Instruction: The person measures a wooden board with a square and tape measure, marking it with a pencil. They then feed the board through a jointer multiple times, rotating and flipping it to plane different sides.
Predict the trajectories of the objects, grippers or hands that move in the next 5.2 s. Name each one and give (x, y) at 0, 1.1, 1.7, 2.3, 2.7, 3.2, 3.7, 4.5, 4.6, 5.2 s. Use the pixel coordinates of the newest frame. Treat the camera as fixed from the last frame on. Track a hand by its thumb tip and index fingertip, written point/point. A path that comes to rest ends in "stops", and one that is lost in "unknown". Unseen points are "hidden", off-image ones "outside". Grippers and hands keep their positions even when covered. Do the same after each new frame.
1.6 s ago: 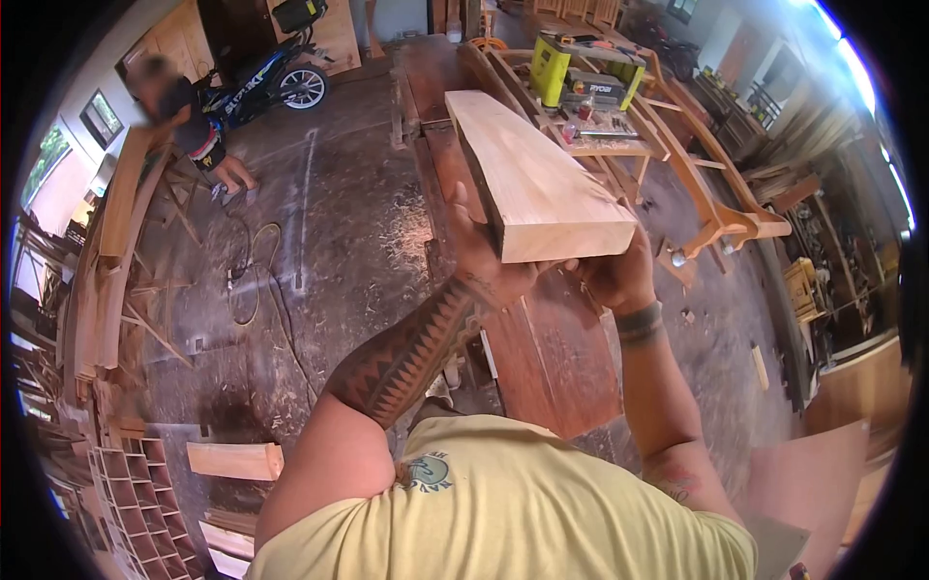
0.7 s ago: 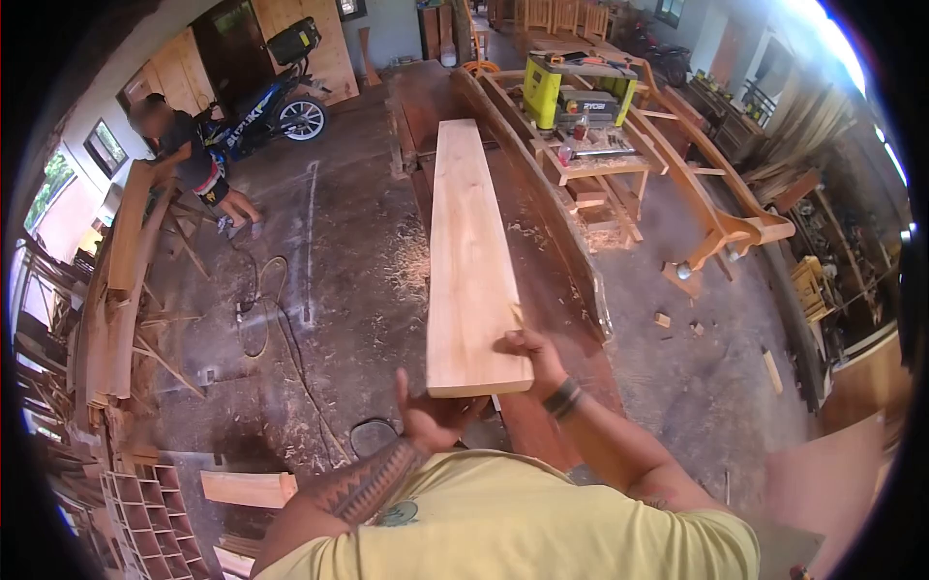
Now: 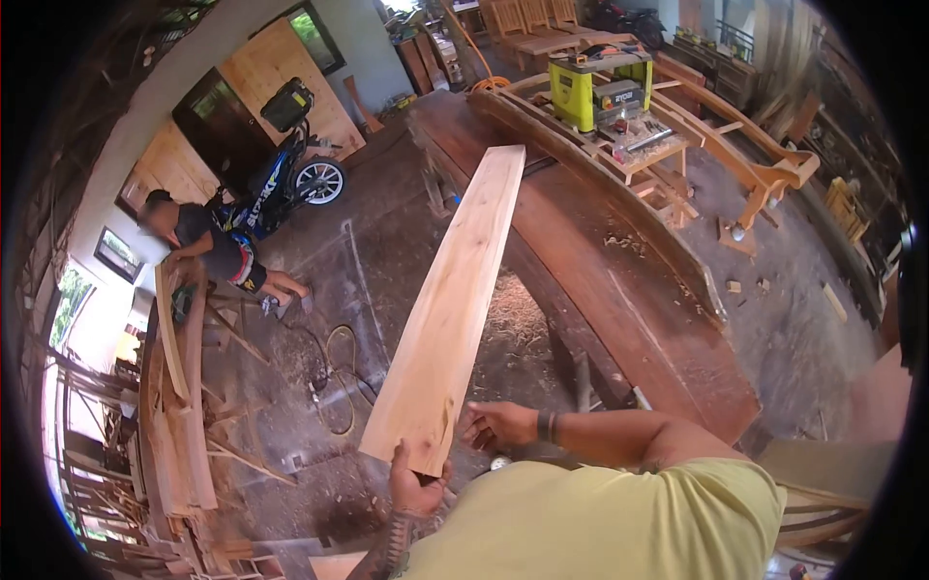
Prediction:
long pale wooden board: (457, 290) (432, 222) (455, 244) (506, 205) (523, 195) (558, 216) (573, 222) (593, 219) (606, 230) (606, 233)
left hand: (399, 442)/(417, 437) (289, 298)/(305, 307) (356, 206)/(357, 217) (437, 170)/(429, 180) (457, 153)/(449, 164) (470, 220)/(468, 230) (554, 205)/(551, 235) (608, 225)/(604, 243) (617, 239)/(607, 252) (648, 297)/(642, 311)
right hand: (470, 403)/(466, 426) (456, 211)/(454, 213) (516, 263)/(523, 269) (596, 236)/(597, 252) (609, 221)/(610, 241) (588, 232)/(593, 254) (703, 328)/(726, 303) (692, 359)/(700, 334) (688, 357)/(696, 335) (684, 353)/(693, 324)

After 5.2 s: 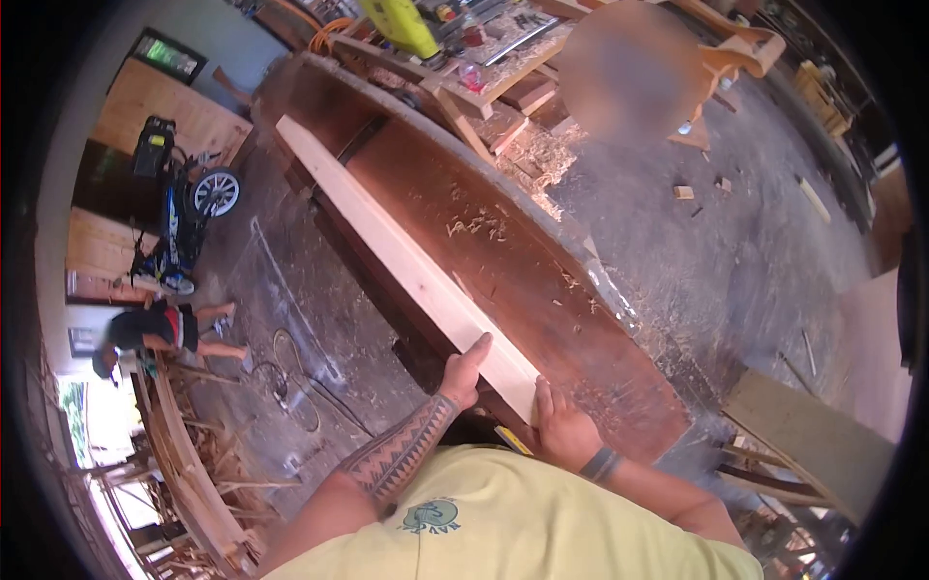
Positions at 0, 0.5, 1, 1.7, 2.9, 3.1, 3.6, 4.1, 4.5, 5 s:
long pale wooden board: (404, 261) (391, 257) (392, 256) (382, 249) (349, 207) (342, 200) (335, 188) (327, 178) (317, 170) (316, 164)
left hand: (485, 334)/(492, 338) (479, 328)/(491, 331) (475, 327)/(485, 330) (464, 315)/(476, 321) (419, 259)/(439, 270) (411, 248)/(431, 258) (398, 228)/(419, 237) (384, 209)/(405, 222) (381, 237)/(407, 237) (385, 237)/(399, 229)
right hand: (527, 427)/(548, 379) (520, 423)/(538, 371) (517, 422)/(532, 372) (506, 408)/(518, 359) (457, 347)/(466, 298) (446, 332)/(454, 285) (430, 309)/(439, 264) (413, 282)/(419, 239) (390, 254)/(396, 215) (369, 226)/(377, 192)

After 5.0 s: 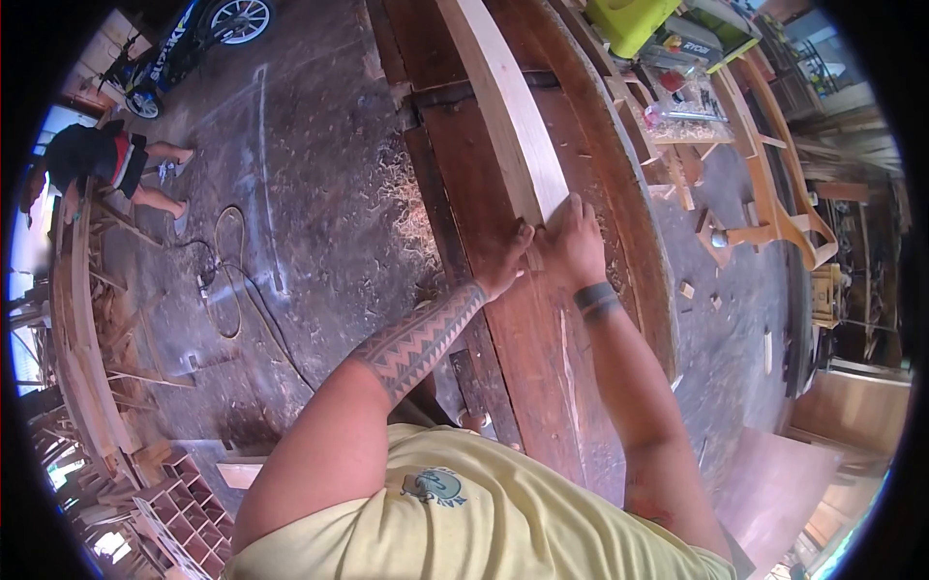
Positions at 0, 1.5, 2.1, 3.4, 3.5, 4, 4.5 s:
long pale wooden board: (498, 87) (480, 50) (475, 44) outside outside outside outside
left hand: (530, 240)/(525, 224) (448, 178)/(418, 185) (449, 179)/(418, 186) (450, 182)/(417, 187) (451, 181)/(415, 186) (415, 197)/(402, 197) (326, 60)/(309, 57)
right hand: (542, 229)/(573, 197) (517, 120)/(539, 103) (500, 91)/(525, 76) (484, 44)/(484, 43) (484, 38)/(482, 38) (383, 36)/(415, 22) (302, 148)/(319, 147)

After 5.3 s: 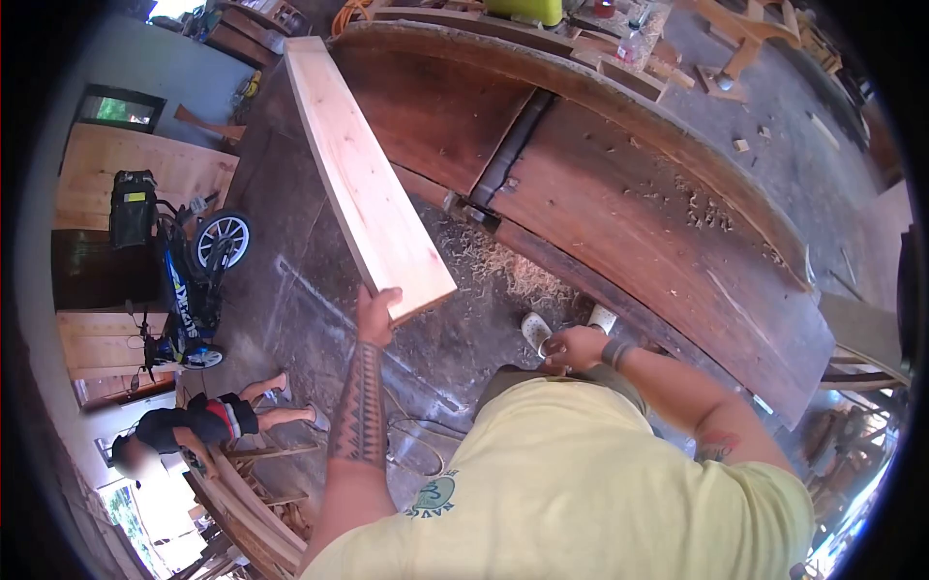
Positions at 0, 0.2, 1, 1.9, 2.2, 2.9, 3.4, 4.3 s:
long pale wooden board: (357, 167) (368, 191) (254, 227) (240, 217) (365, 188) (561, 274) (653, 364) (706, 309)
left hand: (396, 290)/(386, 276) (405, 327)/(410, 308) (244, 339)/(299, 285) (216, 319)/(269, 268) (420, 306)/(451, 272) (446, 219)/(474, 210) (553, 296)/(563, 285) (699, 306)/(711, 294)
right hand: (548, 363)/(551, 349) (541, 364)/(543, 346) (354, 366)/(327, 240) (317, 337)/(312, 223) (477, 296)/(486, 257) (727, 448)/(728, 406) (763, 474)/(788, 436) (811, 472)/(832, 432)

